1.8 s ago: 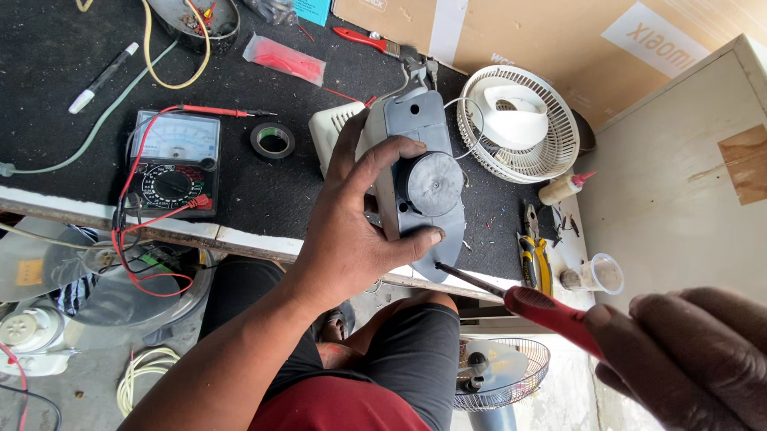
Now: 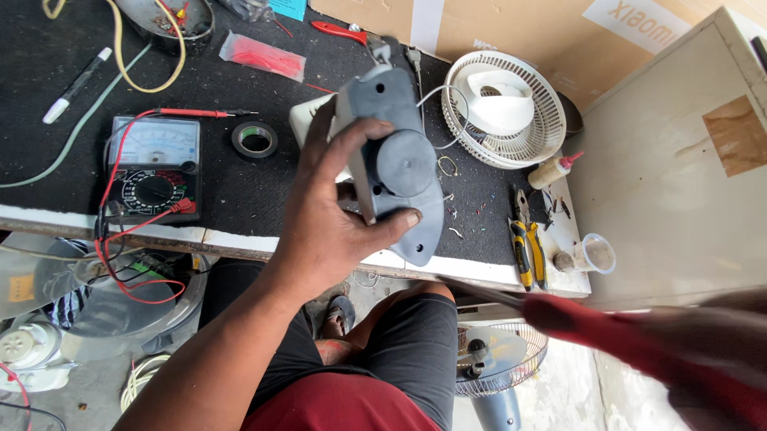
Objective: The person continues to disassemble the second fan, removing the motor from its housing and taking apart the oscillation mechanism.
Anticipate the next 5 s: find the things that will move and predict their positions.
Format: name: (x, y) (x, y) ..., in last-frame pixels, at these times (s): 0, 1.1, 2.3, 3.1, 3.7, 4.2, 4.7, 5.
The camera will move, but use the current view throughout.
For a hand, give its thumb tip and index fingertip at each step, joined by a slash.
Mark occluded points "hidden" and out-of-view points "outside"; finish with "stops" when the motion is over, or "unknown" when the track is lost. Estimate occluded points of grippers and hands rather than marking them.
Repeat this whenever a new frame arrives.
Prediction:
white fan body with grey base plate: (386, 156) (393, 178) (382, 186) (374, 183) stops
red-handled screwdriver: (575, 326) (495, 209) (482, 314) (461, 303) (461, 291) (471, 288) (452, 285) (457, 292)
left hand: (410, 227)/(386, 139) (410, 249)/(365, 136) (403, 262)/(364, 158) (401, 258)/(364, 151) (403, 256)/(364, 150) (411, 252)/(370, 147) (408, 256)/(369, 148) (404, 256)/(366, 150)
right hand: (675, 208)/(674, 261) (493, 233)/(508, 216) (533, 401)/(530, 321) (495, 381)/(488, 304) (511, 332)/(486, 299) (554, 310)/(496, 294) (543, 315)/(476, 300) (503, 360)/(491, 311)

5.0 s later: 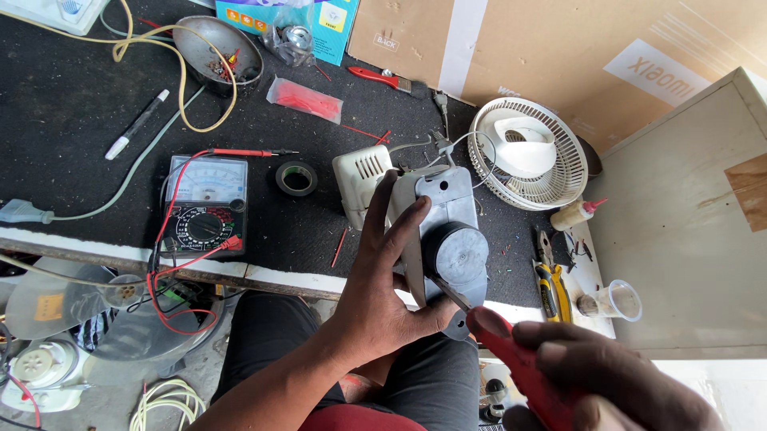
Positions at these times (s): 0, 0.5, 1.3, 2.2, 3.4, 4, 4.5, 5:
white fan body with grey base plate: (431, 236) (430, 236) (431, 234) (438, 235) (433, 234) (430, 232) (435, 233) (420, 253)
red-handled screwdriver: (506, 347) (501, 349) (511, 339) hidden (526, 334) (505, 334) (552, 359) hidden
left hand: (453, 308)/(428, 210) (455, 310)/(427, 212) (454, 308)/(427, 208) (464, 302)/(437, 207) (458, 295)/(427, 203) (453, 297)/(423, 201) (447, 299)/(392, 188) (442, 314)/(373, 197)
right hand: (556, 421)/(542, 369) outside/(541, 377) (594, 429)/(550, 344) unknown

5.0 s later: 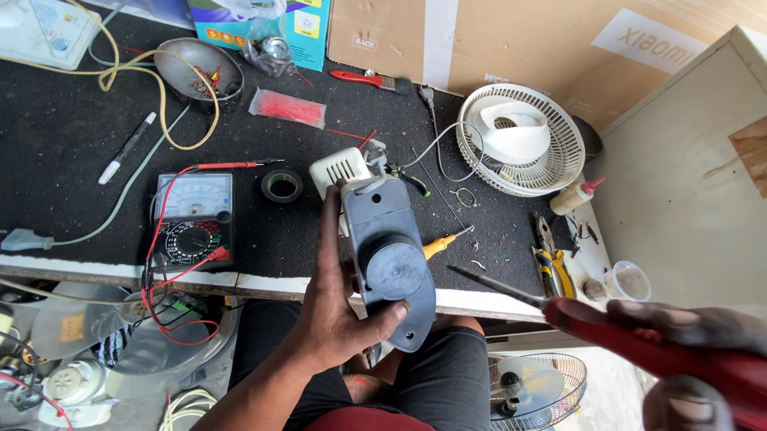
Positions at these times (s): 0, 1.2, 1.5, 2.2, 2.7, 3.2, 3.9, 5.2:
white fan body with grey base plate: (382, 249) (387, 246) (390, 240) (397, 243) (398, 247) (393, 243) (397, 248) (401, 235)
red-handled screwdriver: hidden (504, 347) (507, 334) (521, 337) (522, 328) (518, 319) (523, 322) (528, 293)
left hand: (405, 309)/(333, 198) (410, 306)/(341, 198) (410, 307)/(345, 221) (405, 321)/(426, 279) (407, 323)/(423, 278) (408, 317)/(421, 270) (410, 324)/(417, 276) (412, 312)/(417, 261)

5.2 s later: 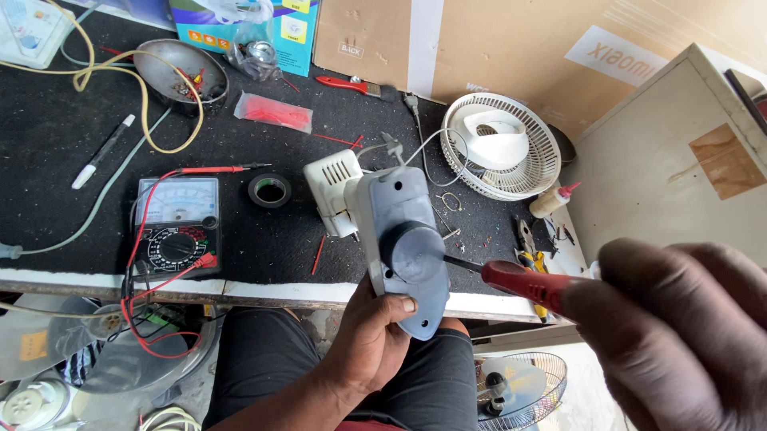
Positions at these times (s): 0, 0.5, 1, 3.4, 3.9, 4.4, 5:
white fan body with grey base plate: (398, 237) (399, 241) (399, 242) (385, 248) (383, 245) (393, 241) (394, 241)
red-handled screwdriver: (533, 285) (542, 299) (542, 303) hidden hidden (511, 329) (510, 322)
left hand: (411, 312)/(413, 262) (413, 314)/(414, 268) (415, 315)/(421, 268) (391, 314)/(424, 273) (389, 311)/(417, 267) (399, 306)/(431, 275) (405, 306)/(434, 277)
right hand: (600, 313)/(564, 288) (566, 337)/(574, 284) (563, 352)/(564, 302) unknown

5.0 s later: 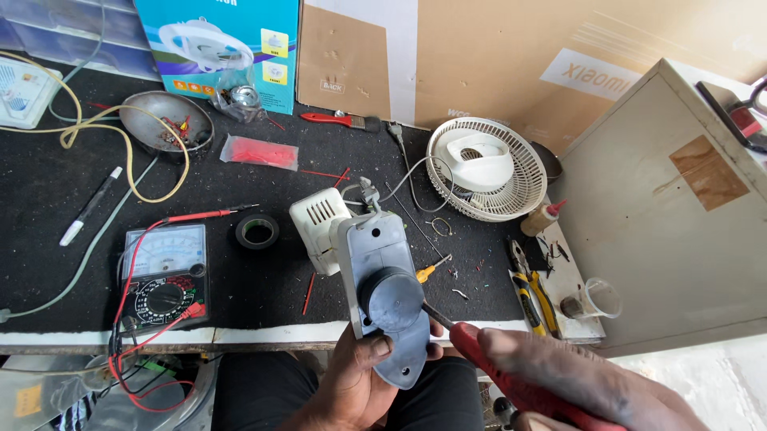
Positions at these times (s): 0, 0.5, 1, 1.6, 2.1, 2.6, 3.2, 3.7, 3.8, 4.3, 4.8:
white fan body with grey base plate: (376, 280) (379, 277) (381, 281) (379, 281) (380, 279) (386, 274) (390, 270) (393, 268) (393, 267) (388, 271) (383, 277)
red-handled screwdriver: (494, 362) (505, 360) (514, 359) (496, 351) (508, 353) (535, 339) (529, 326) (533, 319) (520, 325) (527, 330) (624, 302)
left hand: (389, 349)/(420, 314) (393, 349)/(420, 317) (395, 349)/(418, 314) (392, 350)/(417, 313) (397, 348)/(421, 296) (407, 344)/(426, 303) (412, 337)/(427, 294) (415, 335)/(432, 294) (416, 336)/(433, 294) (409, 336)/(423, 295) (358, 342)/(423, 299)
right hand: (513, 402)/(493, 339) outside/(518, 359) (546, 398)/(505, 358) (523, 427)/(533, 346) (522, 424)/(522, 353) (556, 386)/(592, 337) (568, 364)/(575, 305) (555, 358)/(574, 318) (538, 365)/(553, 310) (521, 371)/(532, 301) (708, 350)/(700, 282)

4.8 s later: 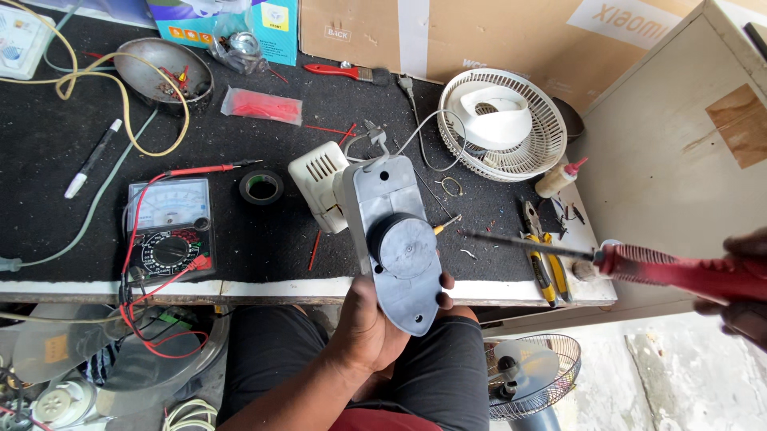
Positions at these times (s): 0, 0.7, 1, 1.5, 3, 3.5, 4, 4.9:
white fan body with grey base plate: (387, 229) (381, 227) (385, 227) (380, 230) (339, 252) (342, 253) (344, 254) (371, 237)
red-handled screwdriver: (641, 265) (430, 256) (436, 257) (427, 262) (375, 163) (383, 163) (402, 166) (507, 135)
left hand: (360, 292)/(429, 254) (353, 265)/(410, 233) (356, 261)/(414, 232) (362, 259)/(409, 235) (338, 254)/(329, 212) (328, 252)/(336, 199) (350, 236)/(349, 199) (360, 210)/(364, 182)
right hand: (728, 313)/(728, 243) (389, 288)/(405, 208) (393, 290)/(408, 209) (389, 289)/(404, 212) (349, 219)/(310, 180) (360, 222)/(322, 182) (367, 221)/(343, 176) (461, 164)/(463, 141)

